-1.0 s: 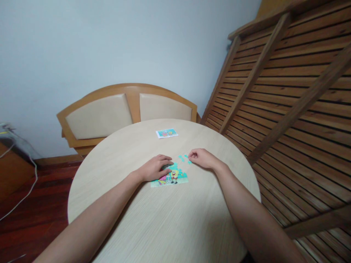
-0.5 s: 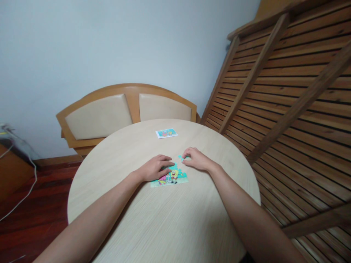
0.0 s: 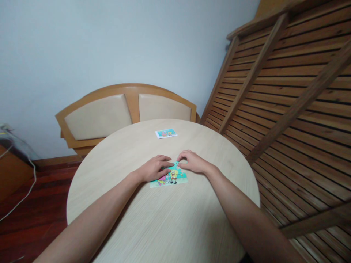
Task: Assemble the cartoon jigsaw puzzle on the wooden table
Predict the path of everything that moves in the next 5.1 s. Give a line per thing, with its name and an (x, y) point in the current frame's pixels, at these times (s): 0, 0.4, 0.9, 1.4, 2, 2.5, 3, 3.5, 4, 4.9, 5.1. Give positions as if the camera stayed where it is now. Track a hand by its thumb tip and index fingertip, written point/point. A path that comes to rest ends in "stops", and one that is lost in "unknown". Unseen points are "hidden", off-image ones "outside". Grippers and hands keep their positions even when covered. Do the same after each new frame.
turquoise puzzle piece: (179, 156) (179, 156) (179, 156) (179, 156) (179, 156) (179, 156) (180, 156) (179, 160) (179, 163) stops
left hand: (170, 171)/(175, 166) (170, 171)/(175, 166) (170, 171)/(175, 166) (169, 168)/(174, 163) (160, 160)/(164, 157) (161, 160)/(163, 161) (158, 156)/(159, 158) (173, 174)/(177, 168) (172, 174)/(176, 168) (171, 173)/(174, 166) (170, 172)/(173, 165)
right hand: (179, 165)/(178, 162) (179, 165)/(178, 162) (179, 166)/(179, 163) (178, 166)/(177, 163) (183, 160)/(181, 158) (188, 156)/(184, 156) (183, 158)/(180, 155) (180, 161)/(179, 159) (181, 165)/(180, 162) (187, 159)/(184, 158) (188, 159)/(185, 159)

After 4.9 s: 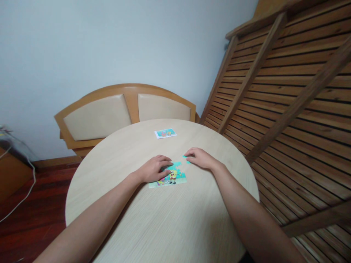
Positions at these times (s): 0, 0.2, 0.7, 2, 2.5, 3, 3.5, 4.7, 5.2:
turquoise puzzle piece: (185, 156) (186, 158) (187, 158) (180, 161) (178, 162) (177, 161) (176, 162) hidden hidden
turquoise puzzle piece: (188, 162) (188, 162) (188, 162) (188, 162) (188, 162) (188, 162) (188, 162) (176, 160) (175, 161)
left hand: (171, 172)/(174, 166) (170, 172)/(173, 165) (158, 159)/(160, 160) (171, 171)/(174, 164) (171, 171)/(175, 164) (171, 171)/(175, 165) (169, 171)/(173, 164) (172, 172)/(176, 165) (172, 172)/(176, 165)
right hand: (187, 158)/(184, 157) (188, 159)/(185, 158) (190, 156)/(186, 157) (181, 165)/(178, 161) (178, 165)/(176, 162) (181, 163)/(177, 162) (190, 166)/(188, 162) (177, 162)/(176, 162) (178, 162)/(175, 162)

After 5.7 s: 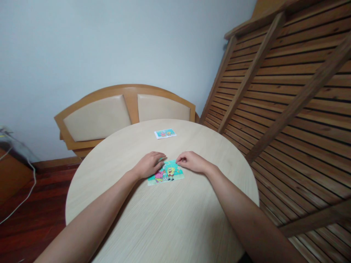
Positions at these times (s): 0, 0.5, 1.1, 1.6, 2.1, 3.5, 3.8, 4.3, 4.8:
turquoise puzzle piece: hidden hidden (159, 158) (162, 158) (172, 159) hidden hidden hidden hidden
left hand: (164, 163)/(167, 159) (161, 160)/(162, 160) (161, 159)/(162, 158) (162, 159)/(162, 158) (172, 159)/(171, 160) (174, 175)/(177, 166) (174, 175)/(177, 166) (169, 175)/(171, 162) (164, 173)/(164, 158)
right hand: (178, 164)/(176, 164) (178, 166)/(175, 166) (179, 166)/(175, 165) (179, 166)/(175, 165) (173, 161)/(173, 162) (182, 168)/(184, 170) (182, 168)/(181, 168) (180, 167)/(179, 166) (179, 167)/(178, 165)

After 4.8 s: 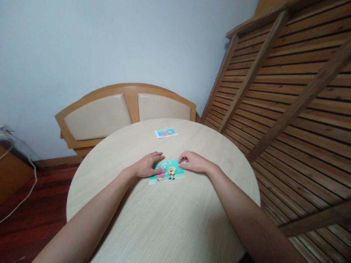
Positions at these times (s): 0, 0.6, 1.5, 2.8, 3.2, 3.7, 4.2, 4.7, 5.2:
cartoon jigsaw puzzle: (167, 171) (167, 171) (167, 171) (170, 164) (175, 154) (188, 135) (183, 129) (187, 132) (187, 132)
left hand: (164, 172)/(164, 157) (165, 171)/(165, 157) (158, 179)/(160, 157) (167, 173)/(167, 158) (164, 162)/(162, 153) (163, 160)/(161, 152) (163, 160)/(161, 150) (165, 168)/(164, 155) (165, 166)/(165, 154)
right hand: (180, 167)/(179, 164) (177, 168)/(176, 161) (179, 166)/(178, 161) (174, 172)/(174, 160) (179, 161)/(174, 158) (181, 140)/(188, 136) (176, 137)/(184, 131) (172, 165)/(176, 153) (172, 163)/(175, 151)

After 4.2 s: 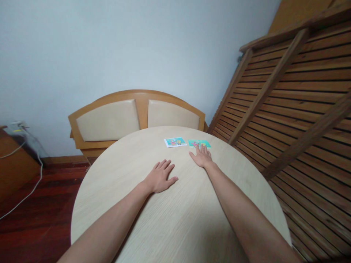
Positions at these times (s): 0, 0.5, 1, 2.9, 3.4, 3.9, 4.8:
cartoon jigsaw puzzle: (199, 144) (206, 149) (206, 149) (189, 188) (187, 192) (181, 201) (186, 195)
left hand: (178, 178)/(174, 165) (181, 189)/(178, 172) (181, 187)/(179, 170) unknown
right hand: (190, 151)/(198, 144) (189, 187)/(191, 171) (189, 184)/(190, 168) (195, 216)/(189, 196) (196, 223)/(187, 200) (188, 219)/(180, 192) (184, 195)/(184, 181)

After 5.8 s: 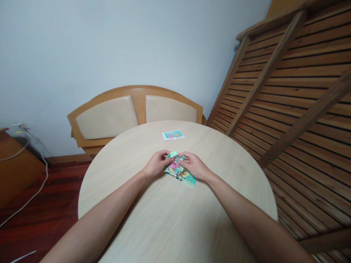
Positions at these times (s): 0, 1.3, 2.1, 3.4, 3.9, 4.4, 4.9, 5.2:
cartoon jigsaw puzzle: (179, 169) (186, 173) (188, 174) (179, 169) (177, 168) (178, 168) (177, 166) (179, 166)
left hand: (177, 160)/(174, 158) (178, 178)/(179, 159) (184, 180)/(187, 168) (168, 175)/(174, 166) (168, 175)/(173, 165) (165, 167)/(172, 163) (168, 172)/(172, 164) (167, 170)/(173, 165)
right hand: (176, 162)/(175, 158) (189, 185)/(194, 167) (191, 181)/(191, 167) (185, 175)/(181, 163) (181, 171)/(181, 163) (183, 170)/(180, 161) (183, 161)/(180, 161) (184, 156)/(180, 157)

